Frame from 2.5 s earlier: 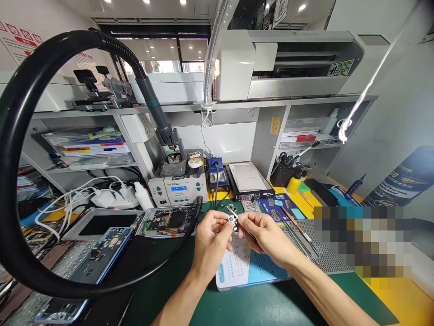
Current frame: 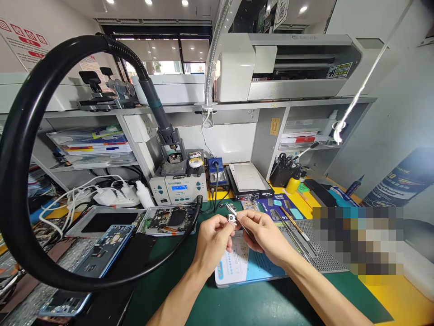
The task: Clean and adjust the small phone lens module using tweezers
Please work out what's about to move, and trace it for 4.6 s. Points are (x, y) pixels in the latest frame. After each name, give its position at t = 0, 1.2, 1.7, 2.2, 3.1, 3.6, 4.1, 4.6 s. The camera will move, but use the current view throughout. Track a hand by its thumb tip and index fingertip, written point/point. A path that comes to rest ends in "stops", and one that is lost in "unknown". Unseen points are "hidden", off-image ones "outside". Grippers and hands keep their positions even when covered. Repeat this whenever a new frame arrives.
left hand: (235, 223)/(233, 233) (234, 223)/(232, 233) (234, 222)/(233, 231) (233, 223)/(232, 232) (235, 221)/(235, 231) (231, 215)/(230, 227) (227, 209)/(225, 223) (231, 217)/(229, 227)

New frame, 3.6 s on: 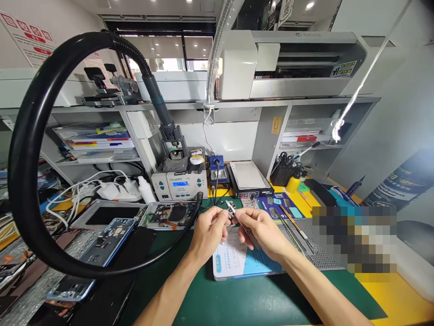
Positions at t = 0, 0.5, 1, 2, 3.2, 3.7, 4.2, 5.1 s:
metal tweezers: (243, 227) (242, 229) (241, 229) (244, 233) (233, 216) (232, 215) (233, 212) (243, 203)
left hand: (230, 211)/(229, 223) (226, 205)/(224, 219) (230, 213)/(228, 223) (232, 220)/(229, 226) stops
right hand: (235, 213)/(235, 223) (233, 214)/(234, 226) (232, 212)/(234, 225) (233, 225)/(236, 231) (232, 221)/(232, 229) (233, 221)/(235, 231) (231, 217)/(237, 228) (236, 214)/(248, 227)

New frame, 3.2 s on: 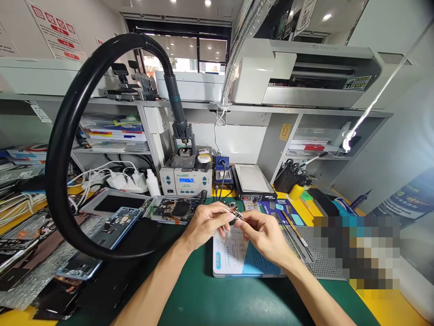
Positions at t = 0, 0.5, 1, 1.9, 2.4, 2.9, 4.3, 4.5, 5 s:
small phone lens module: (235, 218) (235, 217) (237, 216) (238, 217) (241, 212) (240, 214) (236, 211) stops
metal tweezers: (237, 216) (236, 215) (237, 211) (248, 204) (256, 204) (259, 206) (239, 209) (239, 209) (237, 212)
right hand: (236, 220)/(235, 228) (237, 220)/(238, 230) (236, 216)/(240, 227) (240, 214)/(251, 227) (244, 214)/(248, 224) (245, 214)/(249, 225) (241, 210)/(243, 226) (240, 210)/(245, 228) (238, 212)/(244, 232)

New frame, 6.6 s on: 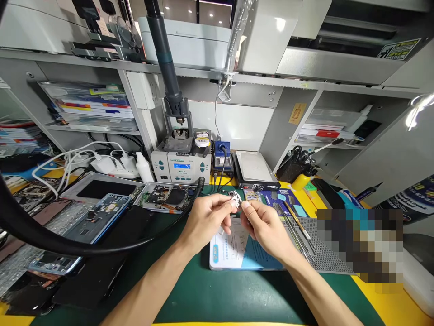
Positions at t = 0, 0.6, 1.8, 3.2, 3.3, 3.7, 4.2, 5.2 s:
metal tweezers: (239, 201) (260, 211) (282, 205) (280, 206) (280, 206) (279, 206) (281, 204) (254, 198)
left hand: (238, 202)/(238, 208) (236, 201)/(233, 203) (237, 200)/(235, 195) (243, 209)/(238, 200) (243, 209)/(239, 200) (242, 210)/(239, 200) (239, 208)/(240, 201) (241, 211)/(243, 210)
right hand: (241, 201)/(241, 221) (258, 200)/(251, 193) (256, 199)/(251, 196) (250, 202)/(246, 199) (250, 203)/(246, 200) (250, 202)/(246, 202) (254, 201)/(249, 199) (242, 201)/(250, 220)

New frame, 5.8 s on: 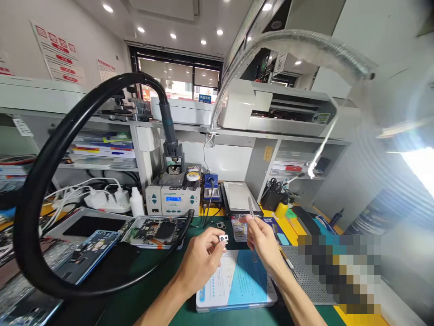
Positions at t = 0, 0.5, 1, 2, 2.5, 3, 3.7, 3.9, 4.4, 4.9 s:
small phone lens module: (224, 239) (232, 263) stops
metal tweezers: (251, 211) (311, 222) (279, 220) (262, 231) (255, 247) (253, 243) (259, 239) stops
small white cleaning cloth: hidden hidden (208, 261) (223, 247) (231, 269) (233, 262) (231, 240) (230, 245) (240, 246) (238, 249)
left hand: (226, 243)/(227, 240) (231, 264)/(233, 271) (207, 237)/(210, 239) (217, 236)/(212, 244) (230, 260)/(223, 264) (225, 257)/(221, 263) (230, 247)/(232, 249) (231, 249)/(231, 252) (232, 256)/(239, 256) (233, 254)/(241, 251)
right hand: (245, 216)/(242, 228) (303, 209)/(293, 216) (270, 212)/(262, 219) (258, 227)/(247, 235) (247, 253)/(236, 251) (246, 243)/(242, 254) (245, 239)/(240, 249) (243, 241)/(238, 252) (249, 234)/(244, 241) (248, 238)/(242, 243)

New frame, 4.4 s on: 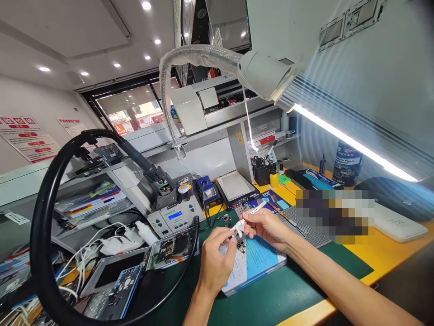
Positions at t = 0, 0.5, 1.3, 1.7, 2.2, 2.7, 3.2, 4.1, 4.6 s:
small phone lens module: (241, 246) (241, 246) (241, 246) (241, 246) (241, 246) (240, 245) (227, 230) stops
metal tweezers: (252, 213) (252, 215) (245, 224) (250, 216) (258, 207) (253, 214) (258, 210) (255, 222) (256, 225)
left hand: (234, 239)/(241, 236) (235, 237)/(242, 231) (236, 236)/(238, 233) (235, 234)/(241, 231) (232, 239)/(232, 222) (241, 251)/(242, 246) (227, 234)/(227, 227) stops
right hand: (241, 215)/(241, 222) (240, 219)/(240, 225) (238, 222)/(236, 226) (241, 219)/(229, 221) (239, 220)/(246, 232) (239, 229)/(250, 237) (243, 220)/(246, 222) (237, 228)/(239, 228) (238, 230)/(236, 231)

